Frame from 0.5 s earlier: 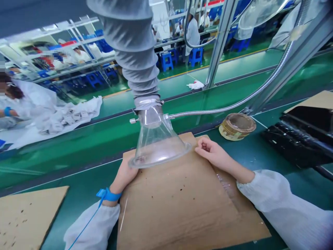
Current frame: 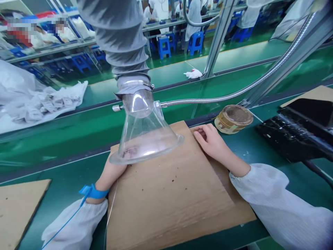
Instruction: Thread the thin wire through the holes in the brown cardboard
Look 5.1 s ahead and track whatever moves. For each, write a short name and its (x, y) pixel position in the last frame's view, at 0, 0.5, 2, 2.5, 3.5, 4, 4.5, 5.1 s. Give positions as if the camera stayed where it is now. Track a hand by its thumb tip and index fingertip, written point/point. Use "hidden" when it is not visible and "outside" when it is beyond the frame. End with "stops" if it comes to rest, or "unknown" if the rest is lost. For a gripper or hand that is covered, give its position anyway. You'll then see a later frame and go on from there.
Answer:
thin silver wire: (114, 196) (112, 200) (131, 192) (130, 192) (130, 191) (130, 191) (130, 194) (130, 194)
left hand: (130, 152)/(132, 156) (130, 153)/(132, 159) (153, 166)/(158, 167) (151, 165)/(157, 167) (148, 163)/(157, 167) (148, 164)/(159, 168) (151, 168)/(160, 170) (151, 170)/(162, 172)
right hand: (195, 132)/(195, 132) (189, 139)/(188, 132) (189, 142)/(187, 135) stops

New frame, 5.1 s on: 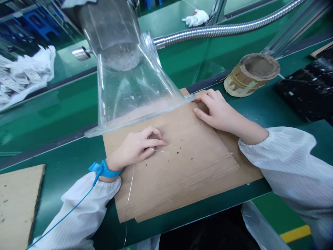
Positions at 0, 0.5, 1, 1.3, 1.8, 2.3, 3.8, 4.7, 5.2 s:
thin silver wire: (134, 169) (138, 175) (138, 178) (138, 177) (138, 178) (137, 180) (138, 176) (136, 179) (136, 179)
left hand: (153, 145)/(165, 145) (161, 154)/(174, 150) (161, 154)/(175, 151) (159, 154)/(173, 151) (163, 158)/(176, 154) (161, 158)/(174, 155) (160, 154)/(151, 159) (161, 158)/(154, 164) (161, 158)/(153, 164)

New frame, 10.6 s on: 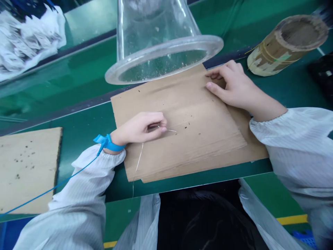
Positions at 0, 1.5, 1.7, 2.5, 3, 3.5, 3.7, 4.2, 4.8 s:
thin silver wire: (142, 147) (148, 163) (157, 153) (152, 151) (155, 151) (156, 149) (159, 149) (168, 142) (152, 141)
left hand: (165, 130)/(161, 132) (158, 134)/(154, 134) (169, 122)/(167, 123) (146, 115)/(146, 115) (148, 114)/(148, 115) (150, 116)/(148, 116) (149, 116)/(149, 116) (146, 114)/(150, 116) (121, 98)/(117, 89)
right hand: (206, 87)/(206, 77) (219, 100)/(215, 108) (186, 118)/(183, 106) (175, 145)/(172, 144) (178, 143)/(180, 144) (180, 138)/(181, 141) (181, 135)/(182, 138) (187, 118)/(188, 120) (169, 116)/(170, 115)

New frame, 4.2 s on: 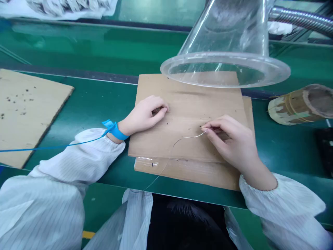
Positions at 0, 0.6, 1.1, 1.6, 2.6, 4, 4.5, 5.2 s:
thin silver wire: (174, 144) (160, 138) (149, 134) (148, 134) (146, 136) stops
left hand: (165, 110)/(166, 113) (145, 85)/(145, 76) (145, 88)/(149, 82) stops
right hand: (203, 130)/(202, 132) (188, 121)/(189, 121) (171, 117)/(172, 119) (171, 118)/(172, 120) stops

